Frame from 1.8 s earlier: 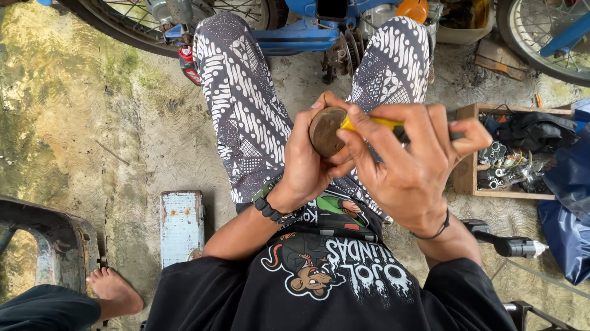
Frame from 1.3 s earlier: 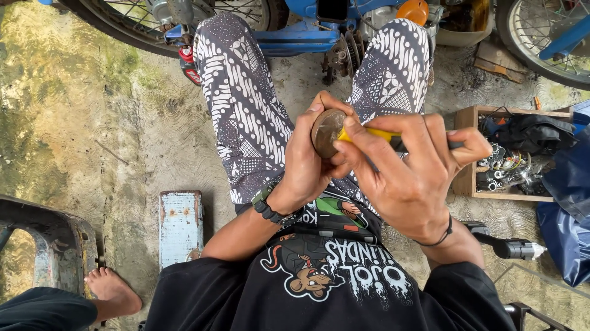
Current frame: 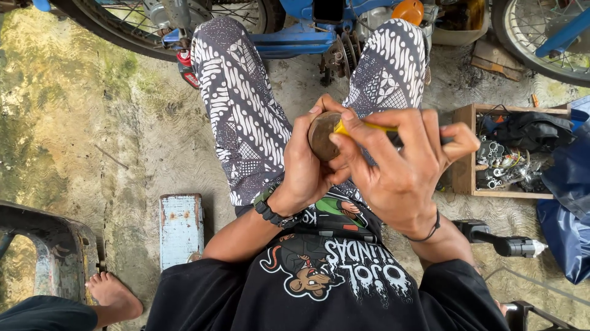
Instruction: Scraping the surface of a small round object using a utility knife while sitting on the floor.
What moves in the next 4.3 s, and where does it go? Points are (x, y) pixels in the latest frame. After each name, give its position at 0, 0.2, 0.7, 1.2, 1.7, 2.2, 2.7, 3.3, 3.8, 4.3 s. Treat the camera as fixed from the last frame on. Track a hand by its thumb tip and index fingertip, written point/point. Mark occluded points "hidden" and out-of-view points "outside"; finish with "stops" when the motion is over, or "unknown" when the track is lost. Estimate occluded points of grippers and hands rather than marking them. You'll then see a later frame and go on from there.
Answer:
round brown metal disc: (324, 135) (323, 135) (322, 136) (321, 136) (323, 136) (324, 137) (324, 138) (318, 117) (330, 111) (328, 144)
yellow utility knife: (385, 132) (385, 132) (383, 133) (380, 135) (381, 137) (390, 140) (391, 139) (387, 129) (375, 132) (373, 147)
small steel knife blade: hidden hidden hidden (327, 132) (328, 135) (335, 138) (336, 137) (360, 114) (353, 125) (347, 135)
left hand: (316, 107)/(340, 114) (317, 109)/(340, 115) (315, 109)/(337, 116) (312, 108)/(339, 116) (313, 108)/(340, 116) (314, 111)/(339, 117) (312, 111)/(339, 117) (306, 97)/(328, 88) (312, 117)/(314, 109) (351, 155)/(340, 113)
right hand: (333, 128)/(344, 117) (336, 128)/(344, 117) (335, 130)/(344, 119) (333, 137)/(342, 123) (336, 135)/(344, 128) (337, 140)/(349, 126) (335, 140)/(349, 126) (364, 124)/(376, 115) (347, 126)/(356, 100) (340, 150)/(341, 120)

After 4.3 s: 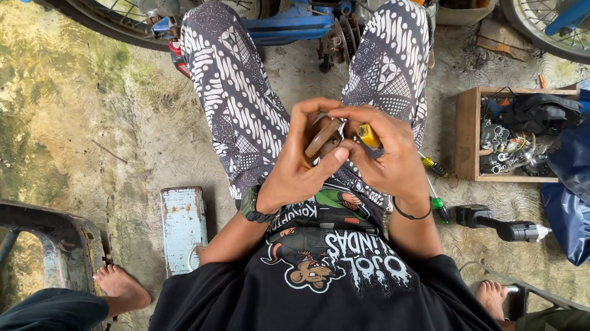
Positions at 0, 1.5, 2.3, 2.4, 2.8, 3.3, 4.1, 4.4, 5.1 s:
round brown metal disc: (323, 138) (311, 119) (297, 116) (284, 113) (246, 104) (275, 105) (278, 108) (283, 101) (306, 124)
yellow utility knife: (369, 139) (351, 125) (339, 125) (339, 129) (407, 38) hidden hidden hidden hidden
small steel knife blade: (342, 128) (338, 109) (322, 104) (312, 104) (308, 100) (304, 95) (307, 98) (314, 93) (338, 112)
left hand: (346, 148)/(334, 105) (338, 109)/(342, 106) (313, 96)/(322, 101) (300, 90)/(309, 95) (261, 84)/(264, 89) (287, 87)/(297, 92) (289, 88)/(301, 96) (303, 82)/(306, 89) (325, 104)/(334, 109)
right hand: (335, 143)/(335, 112) (352, 124)/(339, 141) (343, 129)/(329, 114) (340, 133)/(326, 116) (412, 5)/outside outside (408, 15)/outside (383, 38)/(378, 20) (337, 118)/(341, 115)

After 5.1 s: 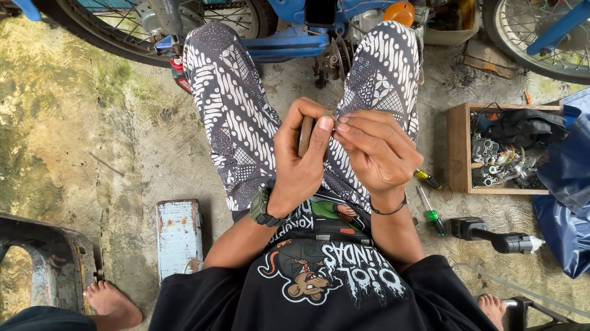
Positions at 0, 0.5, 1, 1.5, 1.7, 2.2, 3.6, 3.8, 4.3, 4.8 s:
round brown metal disc: (305, 135) (306, 131) (307, 132) (301, 128) (303, 130) (318, 139) (314, 142) (310, 142) (314, 145) (318, 149)
small steel knife blade: (336, 123) (333, 120) (338, 129) (336, 120) (337, 121) (332, 128) (350, 135) (345, 128) (338, 136) (341, 135)
left hand: (323, 116)/(332, 121) (325, 122)/(328, 111) (339, 130)/(348, 118) (327, 117)/(333, 117) (327, 116)/(329, 119) (330, 148)/(338, 112) (345, 132)/(345, 126) (339, 127)/(340, 124) (337, 147)/(331, 124) (341, 141)/(346, 138)
right hand: (335, 129)/(339, 127) (354, 118)/(357, 112) (348, 138)/(351, 109) (355, 122)/(342, 105) (348, 123)/(340, 112) (346, 132)/(336, 123) (368, 127)/(346, 122) (354, 137)/(344, 124) (353, 130)/(350, 141) (347, 132)/(350, 140)

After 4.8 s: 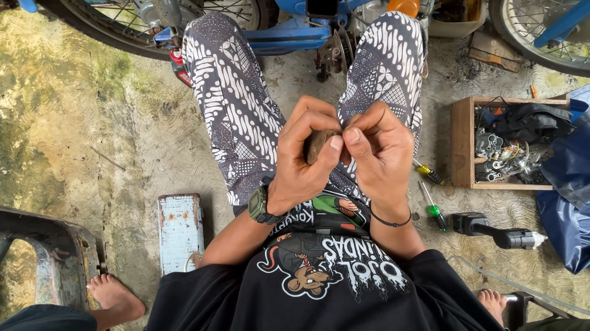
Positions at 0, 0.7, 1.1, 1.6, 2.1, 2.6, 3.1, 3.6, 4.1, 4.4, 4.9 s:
round brown metal disc: (319, 145) (308, 136) (314, 136) (318, 138) (323, 140) (318, 135) (325, 147) (337, 150) (331, 149) stops
left hand: (342, 138)/(347, 135) (307, 130)/(329, 123) (296, 124)/(319, 115) (336, 150)/(339, 112) (350, 142)/(341, 112) (298, 133)/(321, 124) (341, 156)/(337, 124) (357, 153)/(352, 124) (349, 157)/(344, 121) (351, 165)/(336, 137) (350, 159)/(333, 134)
right hand: (349, 129)/(352, 136) (360, 125)/(356, 123) (348, 128)/(350, 112) (343, 131)/(340, 128) (346, 127)/(343, 126) (345, 125)/(338, 125) (357, 133)/(344, 128) (360, 132)/(350, 128) (361, 136)/(353, 132) (358, 137)/(352, 135) (352, 142)/(345, 142)

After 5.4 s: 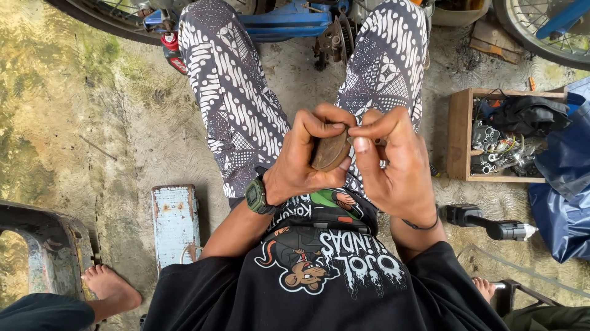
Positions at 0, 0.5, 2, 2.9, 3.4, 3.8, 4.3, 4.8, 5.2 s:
round brown metal disc: (331, 149) (331, 153) (333, 159) (332, 156) (331, 157) (331, 158) (331, 156) (332, 155) (336, 162)
left hand: (353, 157)/(337, 131) (353, 161)/(337, 134) (354, 169)/(340, 142) (355, 166)/(342, 139) (354, 166)/(340, 142) (354, 167)/(339, 141) (353, 165)/(339, 141) (354, 163)/(341, 139) (356, 175)/(344, 145)
right hand: (361, 134)/(354, 133) (360, 136)/(353, 133) (363, 141)/(356, 143) (361, 146)/(357, 145) (360, 149)/(354, 148) (361, 144)/(353, 145) (362, 141)/(355, 141) (359, 151)/(356, 151) (370, 143)/(364, 143)

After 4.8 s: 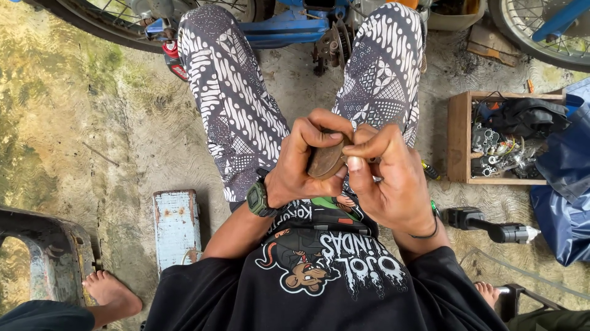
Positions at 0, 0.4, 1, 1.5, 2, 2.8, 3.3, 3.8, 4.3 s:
round brown metal disc: (328, 157) (333, 164) (321, 143) (311, 137) (312, 138) (313, 140) (324, 131) stops
small steel knife blade: hidden (353, 150) (350, 138) (355, 136) (351, 126) (341, 126) (358, 126) (341, 132) (330, 145)
left hand: (350, 164)/(337, 141) (352, 177)/(340, 147) (353, 144)/(352, 133) (330, 123)/(336, 128) (334, 125)/(342, 131) (330, 127)/(344, 132) (320, 130)/(332, 110) (337, 165)/(336, 110) (343, 156)/(339, 101)
right hand: (354, 152)/(351, 153) (365, 144)/(359, 145) (352, 147)/(361, 141) (347, 144)/(349, 112) (347, 126)/(343, 119) (345, 122)/(347, 128) (357, 123)/(365, 125) (345, 137)/(345, 137) (340, 144)/(338, 148)

